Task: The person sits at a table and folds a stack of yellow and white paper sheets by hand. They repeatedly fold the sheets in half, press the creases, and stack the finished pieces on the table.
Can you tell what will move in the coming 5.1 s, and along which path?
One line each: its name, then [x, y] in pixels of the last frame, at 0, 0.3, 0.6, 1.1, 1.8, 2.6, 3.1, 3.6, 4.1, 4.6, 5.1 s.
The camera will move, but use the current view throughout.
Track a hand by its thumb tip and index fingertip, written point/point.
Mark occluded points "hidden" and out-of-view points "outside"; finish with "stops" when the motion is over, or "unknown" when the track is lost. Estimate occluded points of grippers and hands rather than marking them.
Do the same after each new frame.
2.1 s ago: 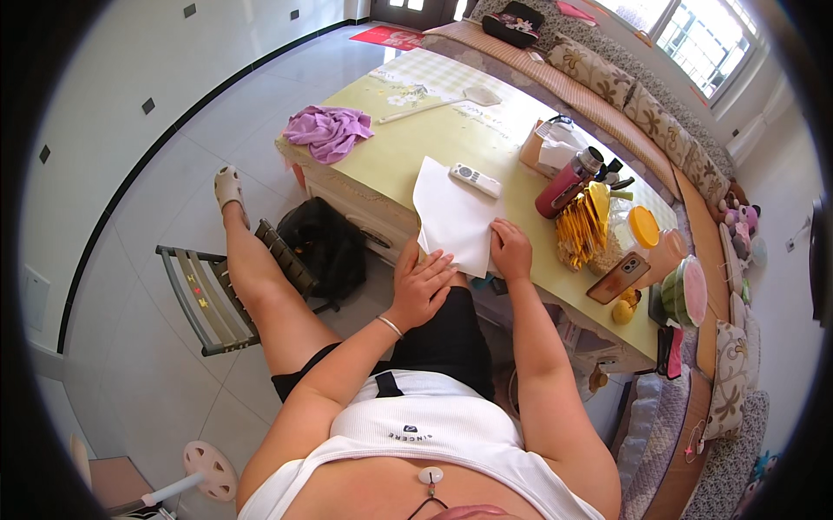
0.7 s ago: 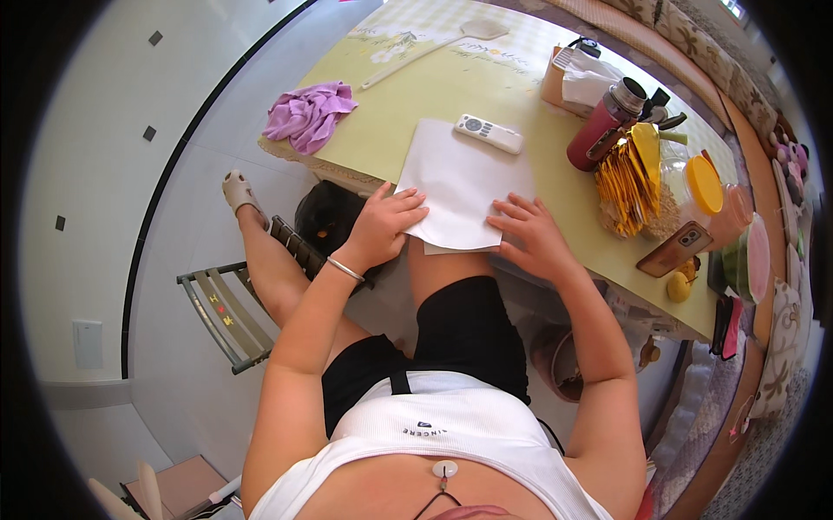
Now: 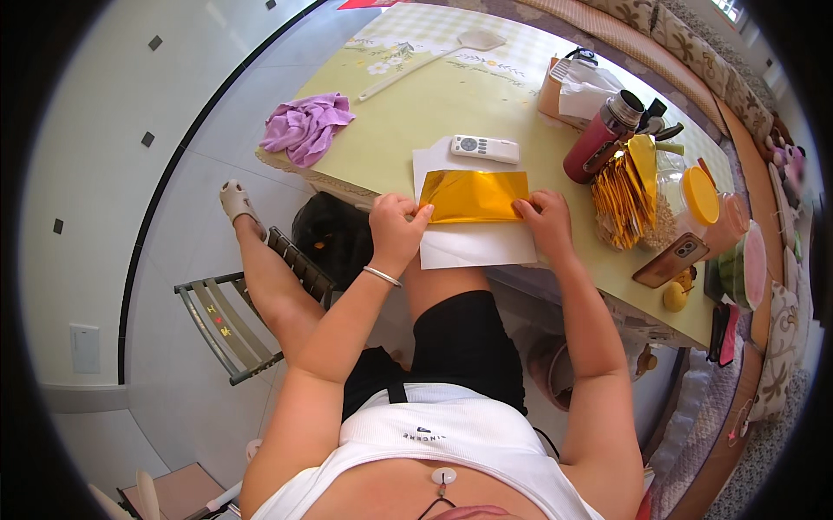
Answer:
gold foil paper sheet with white back: [474, 196] [468, 200] [467, 200] [470, 198] [471, 200] [470, 199] [473, 212] [473, 216] [476, 214] [469, 219] [495, 177]
left hand: [429, 212]/[418, 217] [417, 214]/[408, 218] [421, 209]/[423, 197] [471, 256]/[462, 211] [430, 201]/[424, 176] [419, 187]/[419, 180] [427, 214]/[423, 220] [432, 222]/[421, 223] [454, 226]/[473, 214] [413, 231]/[433, 214] [461, 196]/[458, 196]
right hand: [517, 205]/[525, 209] [510, 200]/[524, 206] [509, 200]/[524, 206] [510, 200]/[523, 188] [515, 204]/[518, 184] [514, 192]/[513, 179] [522, 202]/[521, 210] [520, 214]/[527, 212] [482, 240]/[476, 210] [520, 226]/[512, 205] [531, 213]/[542, 164]

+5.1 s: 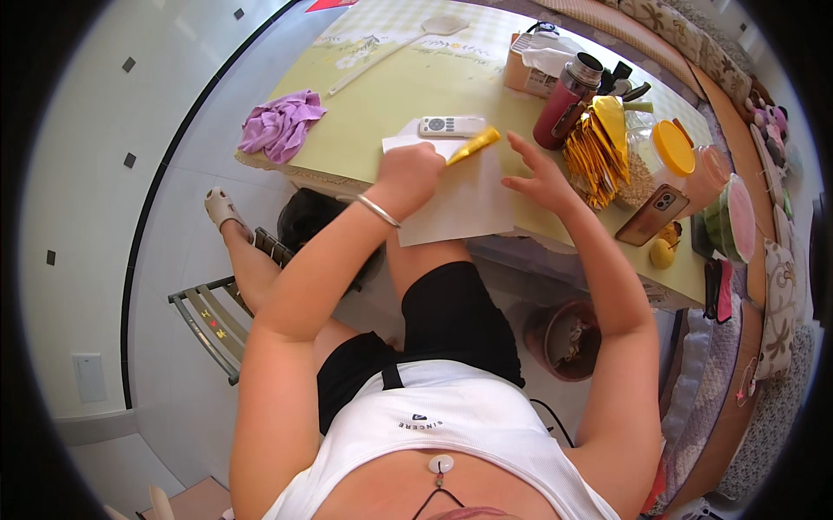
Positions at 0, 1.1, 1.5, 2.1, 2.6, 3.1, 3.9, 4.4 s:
gold foil paper sheet with white back: [463, 151] [446, 177] [449, 191] [453, 196] [454, 189] [456, 189] [459, 190] [454, 168]
left hand: [432, 173]/[429, 173] [420, 228]/[427, 204] [427, 223]/[426, 215] [429, 206]/[422, 200] [462, 230]/[458, 192] [467, 243]/[459, 190] [457, 241]/[438, 185] [456, 209]/[455, 187]
right hand: [504, 183]/[510, 135] [468, 229]/[459, 208] [479, 229]/[478, 221] [486, 209]/[487, 203] [484, 196]/[495, 194] [497, 191]/[506, 196] [491, 223]/[495, 188] [495, 203]/[495, 195]

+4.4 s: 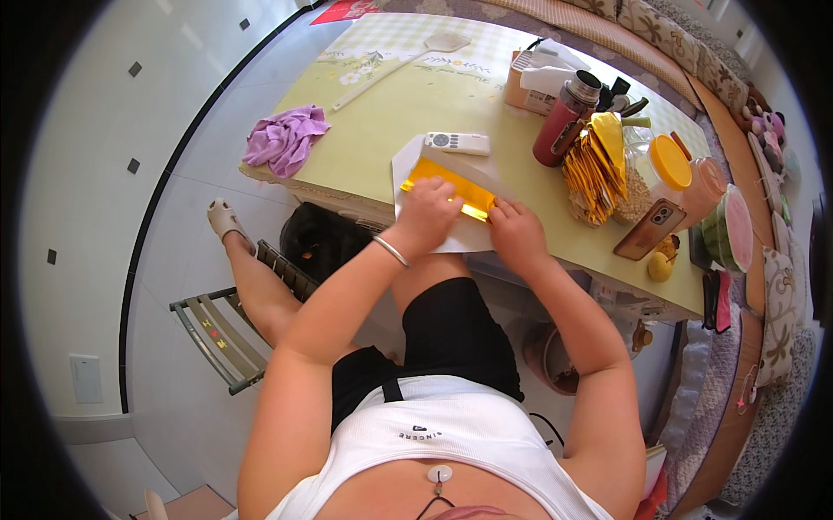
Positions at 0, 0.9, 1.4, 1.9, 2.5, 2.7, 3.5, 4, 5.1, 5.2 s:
gold foil paper sheet with white back: [454, 186] [447, 183] [451, 189] [456, 192] [456, 193] [454, 200] stops
left hand: [457, 226]/[455, 204] [468, 206]/[457, 211] [421, 206]/[427, 196] [423, 217]/[434, 212] [433, 215]/[433, 214] [437, 219]/[435, 217] [435, 198]/[425, 200] [438, 199]/[425, 199] [434, 211]/[435, 210] [438, 207]/[435, 206]
right hand: [495, 220]/[495, 212] [463, 230]/[472, 193] [458, 255]/[455, 206] [485, 235]/[474, 212] [473, 227]/[476, 213] [465, 226]/[470, 215] [459, 216]/[466, 216] [458, 219]/[468, 217] [455, 218]/[455, 196] [454, 219]/[454, 195]

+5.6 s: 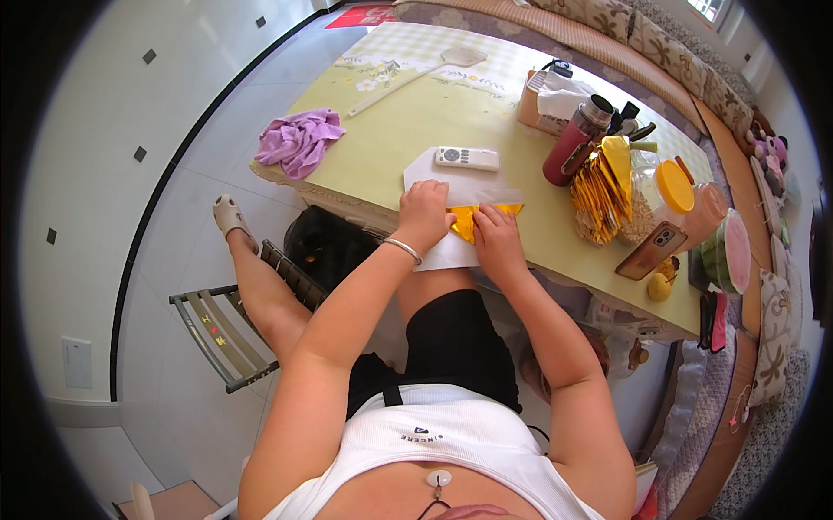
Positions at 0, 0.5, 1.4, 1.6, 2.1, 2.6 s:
left hand: [451, 215]/[447, 185] [455, 214]/[454, 197] [459, 218]/[466, 207] [461, 219]/[465, 209] [448, 225]/[450, 213] [448, 227]/[450, 215]
right hand: [478, 227]/[477, 212] [499, 226]/[499, 198] [497, 220]/[492, 205] [496, 220]/[493, 205] [500, 221]/[498, 204] [501, 222]/[491, 207]

